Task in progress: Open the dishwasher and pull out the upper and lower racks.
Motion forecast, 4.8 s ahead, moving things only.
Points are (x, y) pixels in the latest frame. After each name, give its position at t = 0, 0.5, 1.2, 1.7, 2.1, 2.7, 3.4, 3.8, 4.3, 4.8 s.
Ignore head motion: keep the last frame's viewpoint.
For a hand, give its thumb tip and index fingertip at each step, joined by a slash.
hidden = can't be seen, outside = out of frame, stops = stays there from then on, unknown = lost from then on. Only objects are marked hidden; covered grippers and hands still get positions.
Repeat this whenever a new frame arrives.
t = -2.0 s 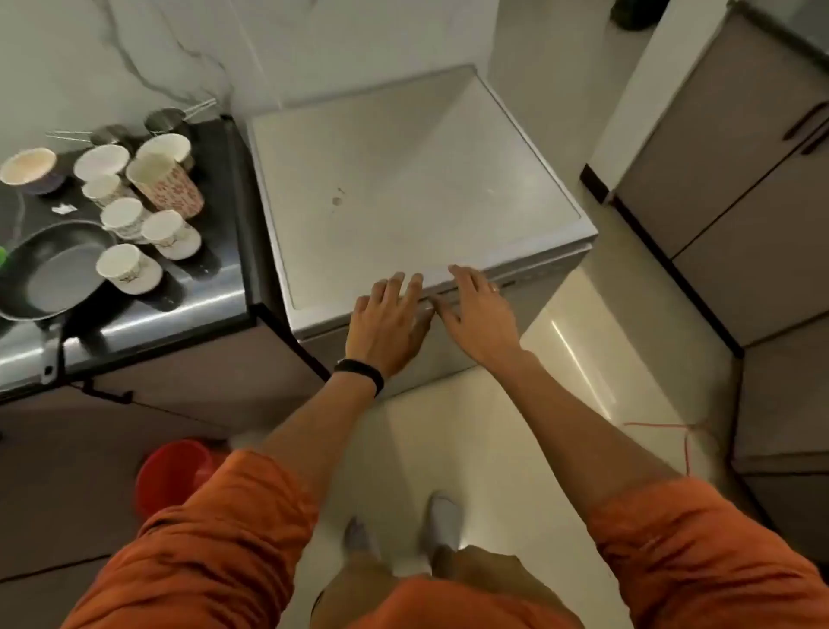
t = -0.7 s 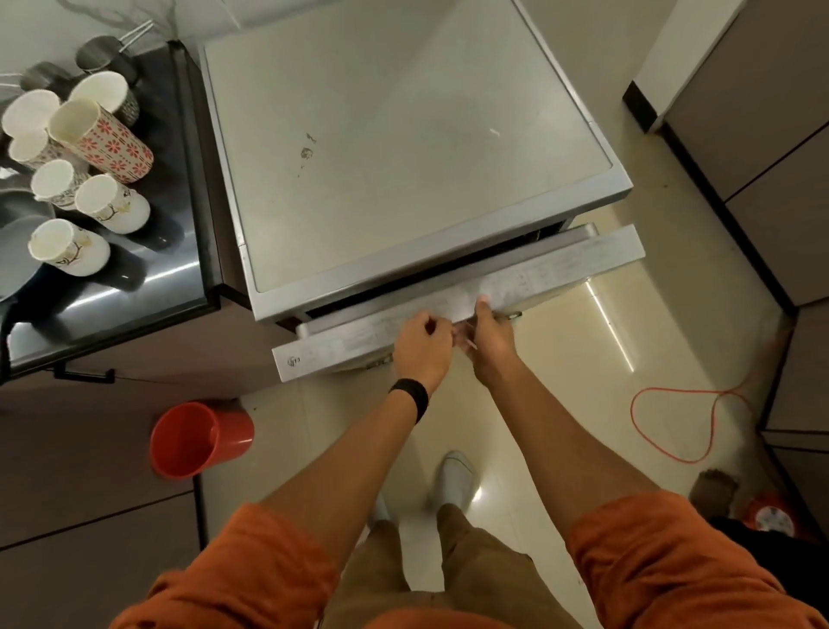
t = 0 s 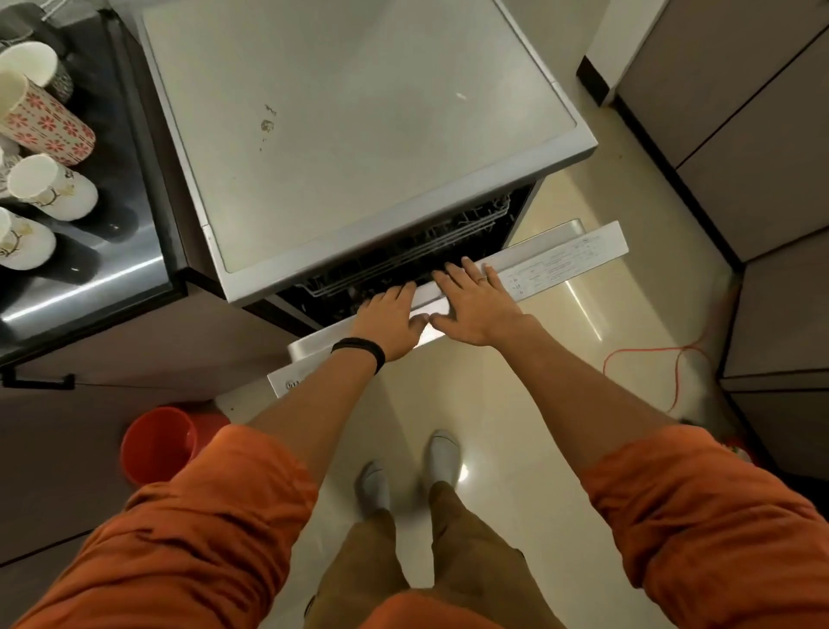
dishwasher door: (443, 311) (464, 375) (460, 409) (445, 396) (458, 407) stops
lower dishwasher rack: hidden (396, 272) (396, 272) (396, 272) (396, 272) (396, 272) (402, 284) (433, 342) (451, 380) (454, 394)
left hand: (425, 313)/(410, 282) (469, 440)/(473, 418) (498, 518)/(489, 480) (486, 511)/(482, 474) (475, 471)/(467, 436) (405, 320)/(399, 288) (425, 347)/(422, 317) (467, 435)/(461, 407) (491, 489)/(483, 449) (433, 368)/(430, 331)
right hand: (431, 314)/(437, 268) (482, 446)/(475, 393) (498, 520)/(498, 470) (493, 513)/(491, 465) (486, 479)/(482, 437) (413, 328)/(409, 288) (437, 350)/(430, 308) (484, 440)/(471, 400) (508, 493)/(493, 445) (449, 372)/(436, 328)

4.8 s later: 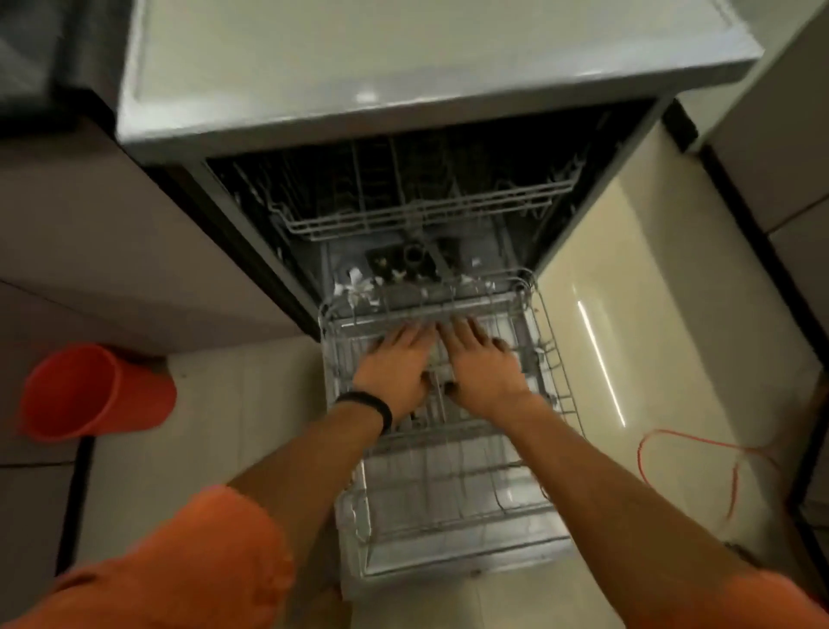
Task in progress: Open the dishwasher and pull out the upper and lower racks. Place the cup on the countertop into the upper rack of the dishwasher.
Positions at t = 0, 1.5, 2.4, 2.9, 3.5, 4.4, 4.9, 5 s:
upper dishwasher rack: (414, 182) (445, 286) (457, 334) (458, 329) stops
left hand: (425, 370)/(434, 317) (433, 423)/(428, 396) (461, 564)/(457, 524) (453, 592)/(449, 521) (36, 492)/(73, 366) outside outside outside
right hand: (446, 382)/(443, 316) (500, 429)/(473, 382) (528, 585)/(509, 509) (530, 617)/(511, 504) (225, 519)/(210, 331) outside outside outside

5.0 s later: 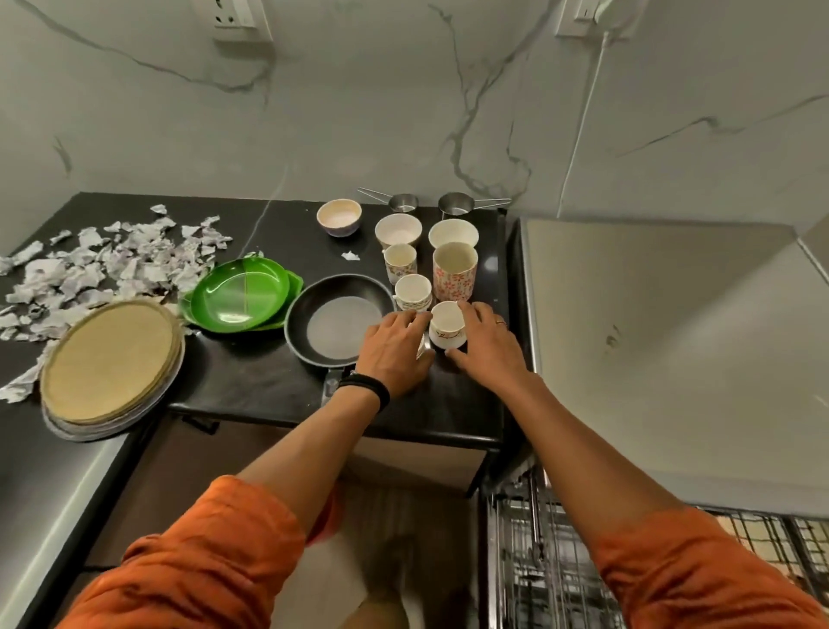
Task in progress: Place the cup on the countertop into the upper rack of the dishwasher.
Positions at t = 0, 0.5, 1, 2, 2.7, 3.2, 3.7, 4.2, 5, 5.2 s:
small white cup with yellow pattern: (447, 324) (463, 325) (618, 432) outside outside stops
small white cup with yellow pattern: (422, 344) (422, 344) (422, 344) (422, 344) (422, 344) (422, 344) (422, 344) (410, 346) (552, 426) (639, 521)
left hand: (433, 350)/(429, 312) (449, 333)/(457, 298) (635, 456)/(645, 410) outside outside (685, 623)/(688, 598) (567, 446)/(573, 418) (416, 344)/(414, 310) (548, 418)/(557, 397) (633, 515)/(649, 500)
right hand: (447, 351)/(463, 301) (441, 332)/(468, 304) (583, 449)/(653, 416) outside outside outside/(702, 608) (577, 455)/(587, 426) (423, 352)/(436, 321) (528, 450)/(559, 413) (621, 560)/(651, 513)

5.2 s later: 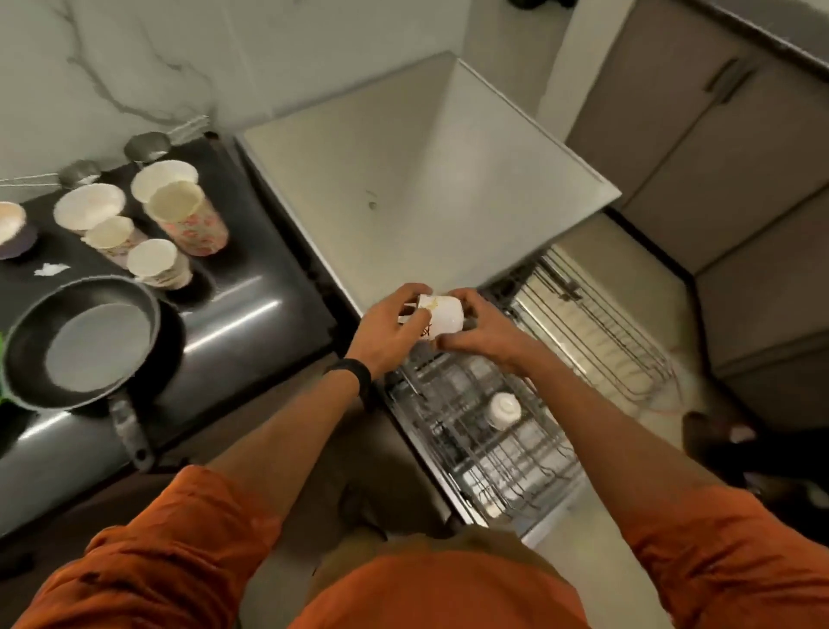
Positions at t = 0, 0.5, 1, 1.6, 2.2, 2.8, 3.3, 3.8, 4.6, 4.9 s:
small white cup with yellow pattern: (439, 316) (498, 361) (478, 379) stops
small white cup with dark pattern: (159, 265) (159, 265) (159, 265) (159, 265) (159, 265) (159, 265) (159, 258) (190, 262) (477, 317) (486, 334)
left hand: (426, 313)/(434, 297) (507, 353)/(494, 352) (476, 375)/(474, 376) (481, 377)/(475, 372) (492, 343)/(488, 334) (319, 288)/(313, 269) (159, 268)/(144, 247) (189, 283)/(181, 272) (485, 316)/(470, 302) (492, 324)/(482, 315)
right hand: (440, 350)/(444, 306) (506, 369)/(501, 346) (488, 375)/(484, 363) (494, 376)/(492, 365) (502, 346)/(497, 328) (339, 295)/(334, 269) (187, 286)/(181, 257) (217, 297)/(213, 251) (485, 345)/(480, 295) (503, 353)/(486, 319)

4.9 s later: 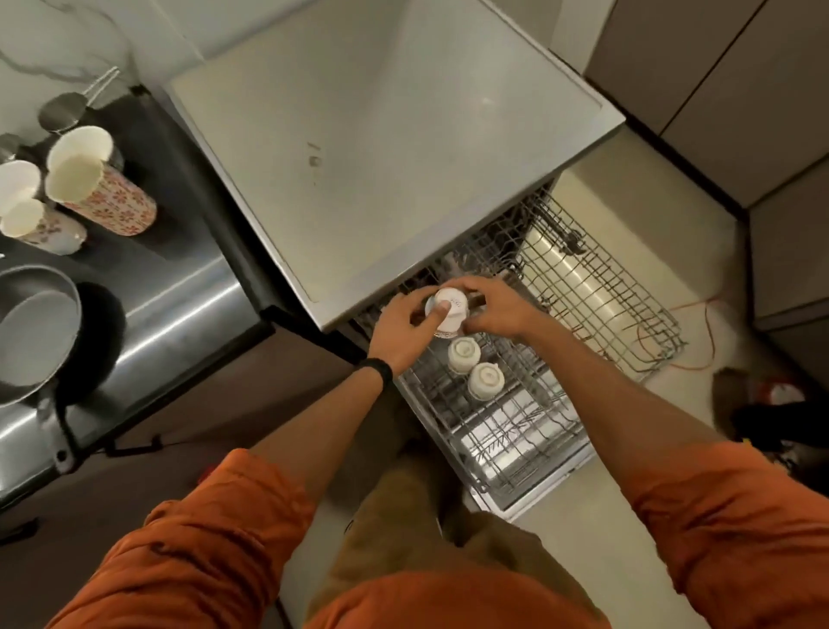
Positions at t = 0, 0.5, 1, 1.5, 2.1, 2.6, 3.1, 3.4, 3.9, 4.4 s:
small white cup with dark pattern: (447, 311) (437, 321) (437, 330) stops
small white cup with red pattern: (44, 227) (44, 227) (44, 227) (44, 227) (44, 227) (44, 227) (35, 220) (39, 228) (173, 270) (431, 334)
left hand: (446, 303)/(440, 290) (439, 313)/(428, 315) (437, 323)/(431, 320) (450, 334)/(445, 323) (340, 285)/(333, 268) (96, 251)/(92, 236) (35, 222)/outside (50, 232)/(2, 203) (155, 253)/(149, 258) (422, 333)/(420, 315)
right hand: (463, 334)/(445, 294) (452, 317)/(443, 304) (446, 327)/(443, 316) (458, 337)/(459, 317) (363, 290)/(354, 264) (127, 268)/(112, 237) (48, 263)/(37, 235) (87, 269)/(78, 241) (155, 308)/(164, 256) (447, 369)/(441, 324)

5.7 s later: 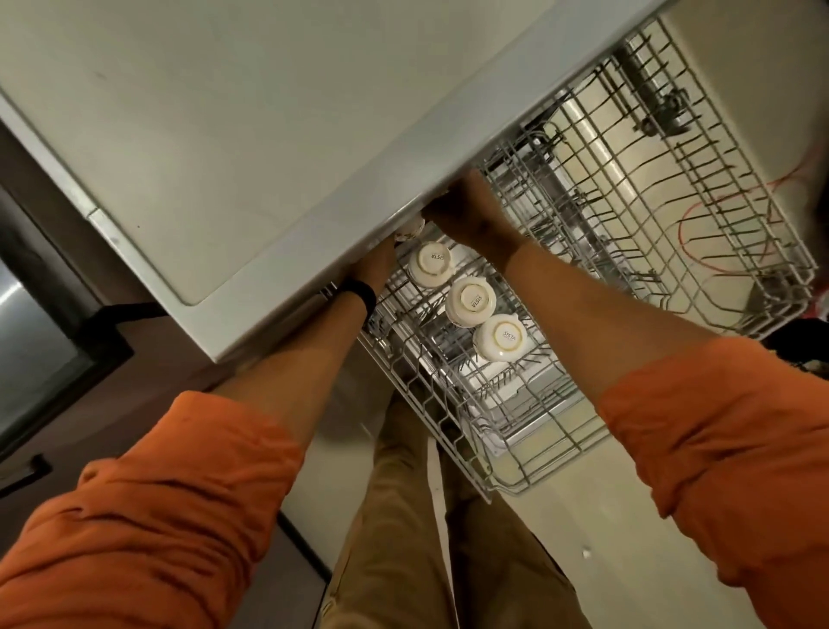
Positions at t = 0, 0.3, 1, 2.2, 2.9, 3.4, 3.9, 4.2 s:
tall red floral mug: outside outside outside outside outside (0, 104) (678, 330) (680, 323)

